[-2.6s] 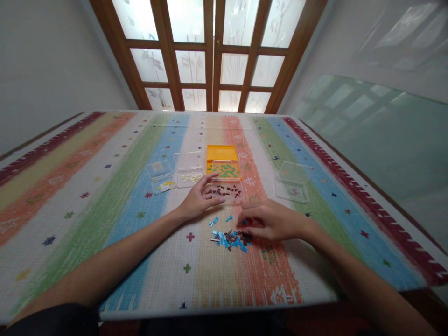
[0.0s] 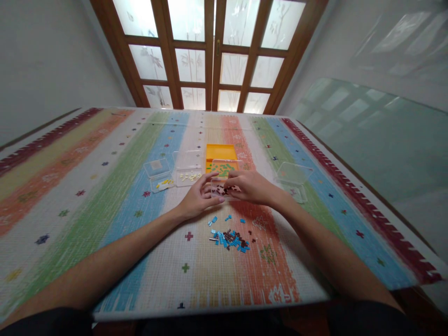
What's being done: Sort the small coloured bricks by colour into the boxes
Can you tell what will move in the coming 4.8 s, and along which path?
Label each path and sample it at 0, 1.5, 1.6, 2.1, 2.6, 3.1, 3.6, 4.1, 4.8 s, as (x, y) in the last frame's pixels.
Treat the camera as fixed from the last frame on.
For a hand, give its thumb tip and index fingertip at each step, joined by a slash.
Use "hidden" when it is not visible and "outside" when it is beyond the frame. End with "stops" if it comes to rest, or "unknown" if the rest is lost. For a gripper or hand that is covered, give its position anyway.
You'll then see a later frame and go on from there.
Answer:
small brown brick: hidden hidden hidden hidden hidden (225, 226) (230, 193) stops
right hand: (229, 192)/(226, 193) (233, 223)/(229, 225) (234, 231)/(231, 234) (232, 235)/(230, 236) (228, 230)/(232, 230) (226, 231)/(227, 227) (228, 197)/(229, 193) (230, 195)/(230, 193) (231, 198)/(230, 197)

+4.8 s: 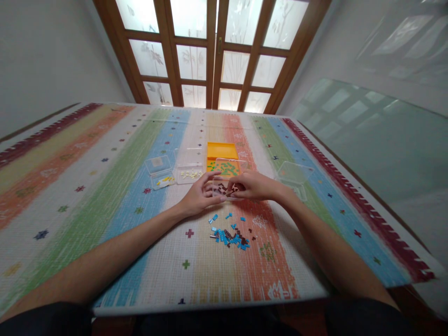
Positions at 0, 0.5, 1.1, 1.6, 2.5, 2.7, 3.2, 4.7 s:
small brown brick: hidden hidden hidden hidden (225, 232) (225, 232) (224, 228) (238, 187)
right hand: (232, 196)/(231, 195) (232, 195)/(231, 197) (235, 184)/(231, 186) (231, 232)/(227, 235) (231, 230)/(227, 236) (230, 232)/(229, 237) (230, 234)/(229, 236) (239, 187)/(239, 187)

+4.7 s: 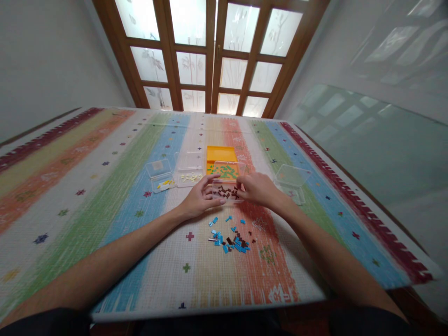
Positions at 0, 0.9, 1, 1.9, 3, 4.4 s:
small brown brick: hidden (226, 238) (226, 238) (232, 200) (235, 189) (234, 190)
right hand: (239, 190)/(239, 189) (234, 239)/(235, 246) (234, 239)/(233, 246) (235, 202)/(234, 205) (238, 189)/(231, 191) (238, 191)/(233, 193)

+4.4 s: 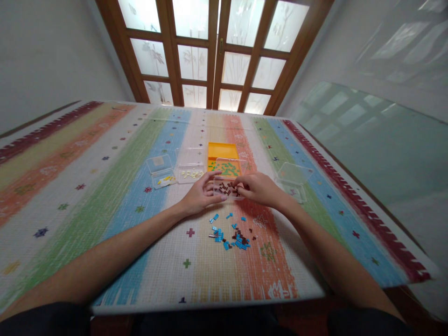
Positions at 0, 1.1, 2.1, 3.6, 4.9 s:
right hand: (239, 188)/(234, 190) (236, 187)/(235, 190) (236, 187)/(235, 189) (246, 232)/(238, 238) (247, 228)/(247, 234)

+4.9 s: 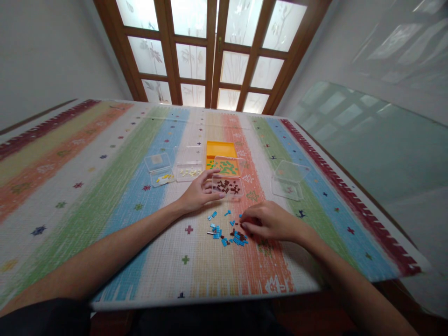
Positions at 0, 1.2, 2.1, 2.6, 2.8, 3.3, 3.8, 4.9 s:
small brown brick: (241, 222) (227, 188) (215, 183) hidden hidden hidden hidden hidden
right hand: (245, 225)/(244, 231) (231, 188)/(226, 190) (218, 184)/(213, 185) (222, 187)/(212, 184) (220, 188)/(211, 186) (221, 188)/(212, 185) (223, 200)/(217, 202) (214, 233)/(213, 234)

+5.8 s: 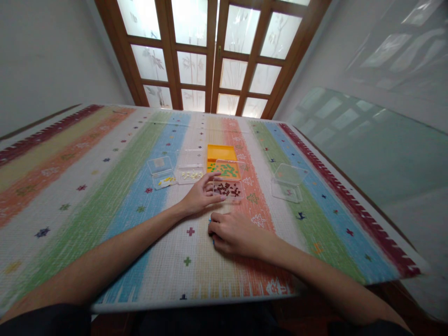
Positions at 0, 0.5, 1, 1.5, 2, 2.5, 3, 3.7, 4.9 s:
long glossy brown tile: hidden (211, 224) (216, 188) (216, 188) hidden hidden hidden hidden hidden
right hand: (215, 236)/(215, 237) (218, 226)/(215, 226) (222, 192)/(219, 194) (224, 189)/(219, 193) (229, 190)/(225, 193) (229, 188)/(225, 189) (231, 187)/(226, 188) (232, 189)/(225, 189) (240, 220)/(235, 224)

